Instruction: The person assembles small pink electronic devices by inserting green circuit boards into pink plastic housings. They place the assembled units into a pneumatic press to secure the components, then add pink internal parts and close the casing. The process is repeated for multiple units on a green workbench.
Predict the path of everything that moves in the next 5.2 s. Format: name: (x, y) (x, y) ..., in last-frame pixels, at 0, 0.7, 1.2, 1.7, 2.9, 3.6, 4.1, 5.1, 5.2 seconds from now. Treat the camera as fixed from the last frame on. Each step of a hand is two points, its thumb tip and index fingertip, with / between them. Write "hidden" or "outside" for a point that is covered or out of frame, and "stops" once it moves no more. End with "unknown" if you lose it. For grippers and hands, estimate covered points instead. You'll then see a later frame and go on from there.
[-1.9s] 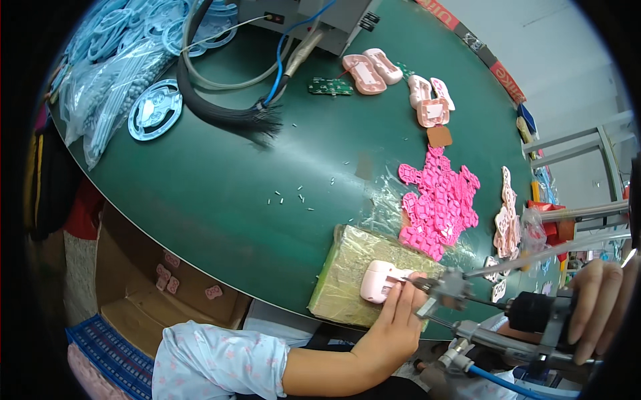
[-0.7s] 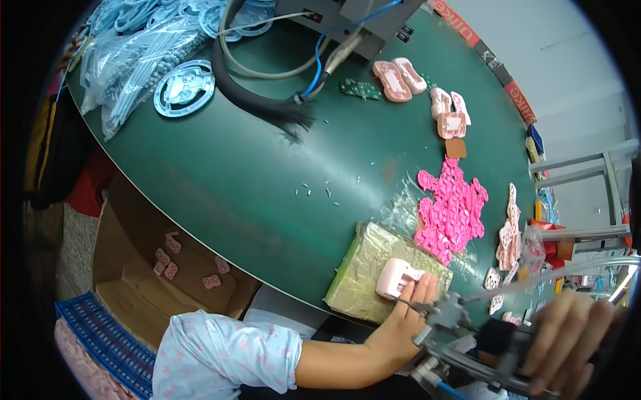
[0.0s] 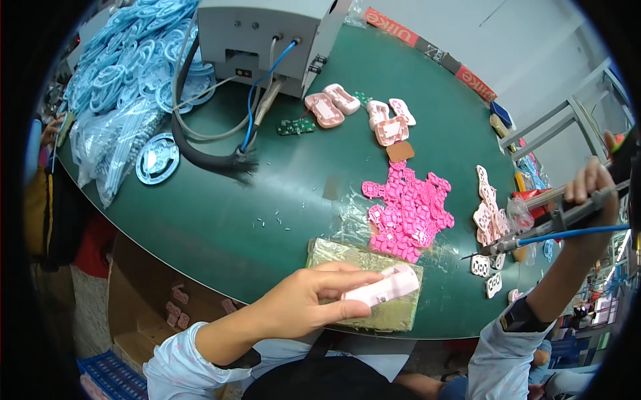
black electric screwdriver with blue hose: (581, 212) (557, 132) stops
assembled pink controller: (383, 288) (266, 340) hidden hidden hidden hidden hidden hidden hidden
pale pink back housing: (324, 110) (324, 110) (324, 110) (324, 110) (324, 110) (301, 187) (388, 293) (406, 333) (407, 332)
green circuit board with brown back: (296, 126) (296, 126) (296, 126) (296, 126) (296, 126) (265, 167) (347, 293) (374, 312) (375, 316)
pale pink back housing: (392, 130) (392, 130) (392, 130) (372, 151) (374, 193) stops
brown-backed circuit board: (400, 151) (400, 151) (400, 151) (384, 170) (394, 206) stops
pale pink cover with bright pink buttons: (403, 111) (403, 111) (403, 111) (391, 121) (360, 143) stops
left hand: (365, 315)/(378, 280) (258, 367)/(281, 335) (371, 160)/(373, 121) (395, 149)/(384, 123) (277, 241)/(252, 209) (306, 212)/(288, 188) (403, 313)/(398, 281) (386, 342)/(404, 325) (391, 343)/(403, 325)
right hand: (608, 170)/(594, 132) (407, 327)/(406, 304) (438, 277)/(439, 261) (435, 300)/(435, 290) (432, 300)/(433, 287) (433, 309)/(436, 297) (415, 296)/(407, 260) (410, 302)/(388, 293) (408, 313)/(394, 292)

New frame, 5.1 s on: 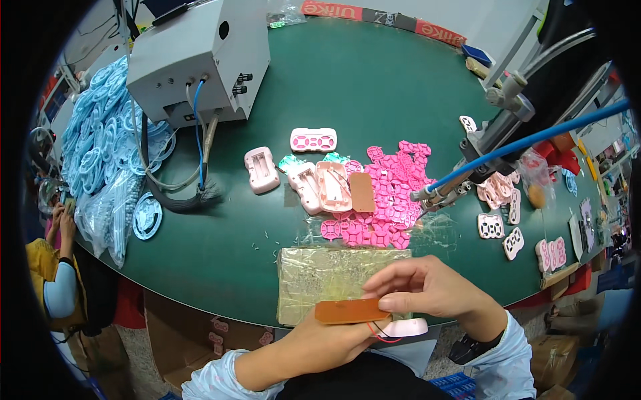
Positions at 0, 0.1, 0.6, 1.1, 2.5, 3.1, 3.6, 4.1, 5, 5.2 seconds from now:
pale pink back housing: (396, 328) (393, 328) (362, 302) (362, 309) (372, 299) stops
green circuit board with brown back: (353, 311) (352, 316) (382, 264) (346, 283) (380, 287) (377, 311) (374, 308) (375, 309) (377, 318) (374, 311)
left hand: (378, 339)/(392, 320) (380, 341)/(389, 321) (361, 297)/(348, 280) (333, 277)/(343, 259) (362, 300)/(381, 271) (360, 320)/(379, 298) (362, 316)/(372, 296) (369, 318)/(375, 292) (355, 320)/(380, 302) (356, 323)/(374, 298)
right hand: (382, 297)/(365, 290) (383, 309)/(368, 288) (404, 277)/(404, 260) (385, 323)/(381, 294) (388, 316)/(389, 305) (393, 323)/(396, 313) (393, 313)/(399, 297) (391, 312)/(399, 294) (399, 312)/(394, 290) (393, 334)/(390, 318)

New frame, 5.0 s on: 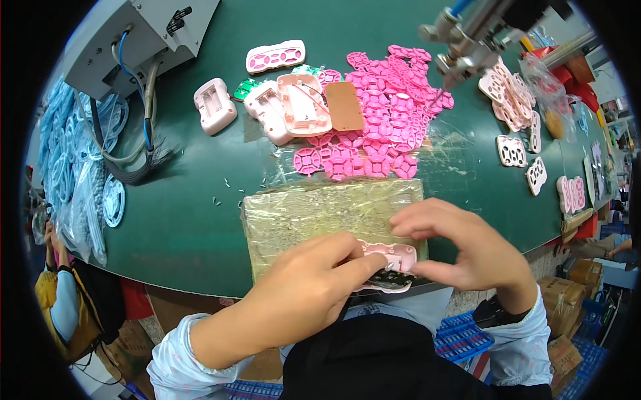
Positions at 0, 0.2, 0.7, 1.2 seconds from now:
green circuit board with brown back: (384, 278) (378, 268) (376, 264) (377, 263)
left hand: (355, 282)/(386, 258) (356, 285)/(377, 252) (359, 300)/(363, 254) (356, 297)/(366, 273)
right hand: (412, 268)/(403, 239) (406, 297)/(401, 279) (405, 283)/(395, 267) (409, 279)/(394, 267)

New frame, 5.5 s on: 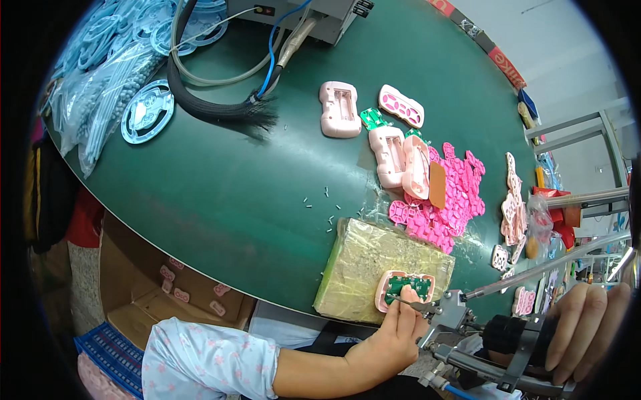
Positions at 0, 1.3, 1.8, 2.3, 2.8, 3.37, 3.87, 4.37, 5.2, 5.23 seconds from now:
black electric screwdriver with blue hose: (513, 338) (593, 169) stops
bright pink button pad: hidden (393, 197) (461, 258) (521, 265) (496, 281) (456, 294) (449, 301) (452, 295) (455, 286) (454, 283)
pale pink front cover with holes: (500, 257) (500, 257) (480, 260) (440, 271) (434, 286) (447, 287) (447, 293) (450, 286) (453, 279) (452, 277)
left hand: (401, 337)/(403, 315) (383, 204)/(377, 194) (445, 265)/(443, 260) (440, 284)/(446, 262) (443, 260)/(437, 245) (447, 310)/(451, 253) (451, 311)/(466, 259) (448, 306)/(448, 273) (445, 293)/(446, 262) (444, 291)/(445, 259)

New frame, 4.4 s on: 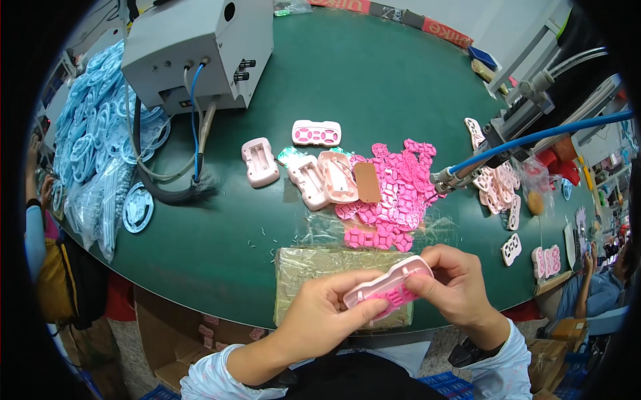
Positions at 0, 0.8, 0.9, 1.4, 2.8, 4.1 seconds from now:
pale pink back housing: (355, 302) (355, 302) (355, 302) (355, 302) (357, 308) (369, 302)
bright pink button pad: (391, 295) (393, 285) (391, 283) (405, 281) (358, 295) (373, 323)
pale pink front cover with holes: (389, 287) (391, 279) (389, 277) (406, 285) (358, 299) (371, 317)
left hand: (386, 307)/(388, 274) (380, 295)/(381, 264) (380, 293)/(379, 262) (369, 281)/(390, 254) (337, 320)/(341, 268) (351, 319)/(351, 284)
right hand: (407, 281)/(403, 273) (401, 282)/(399, 260) (399, 282)/(398, 258) (412, 281)/(416, 266) (377, 317)/(368, 303) (403, 304)/(393, 281)

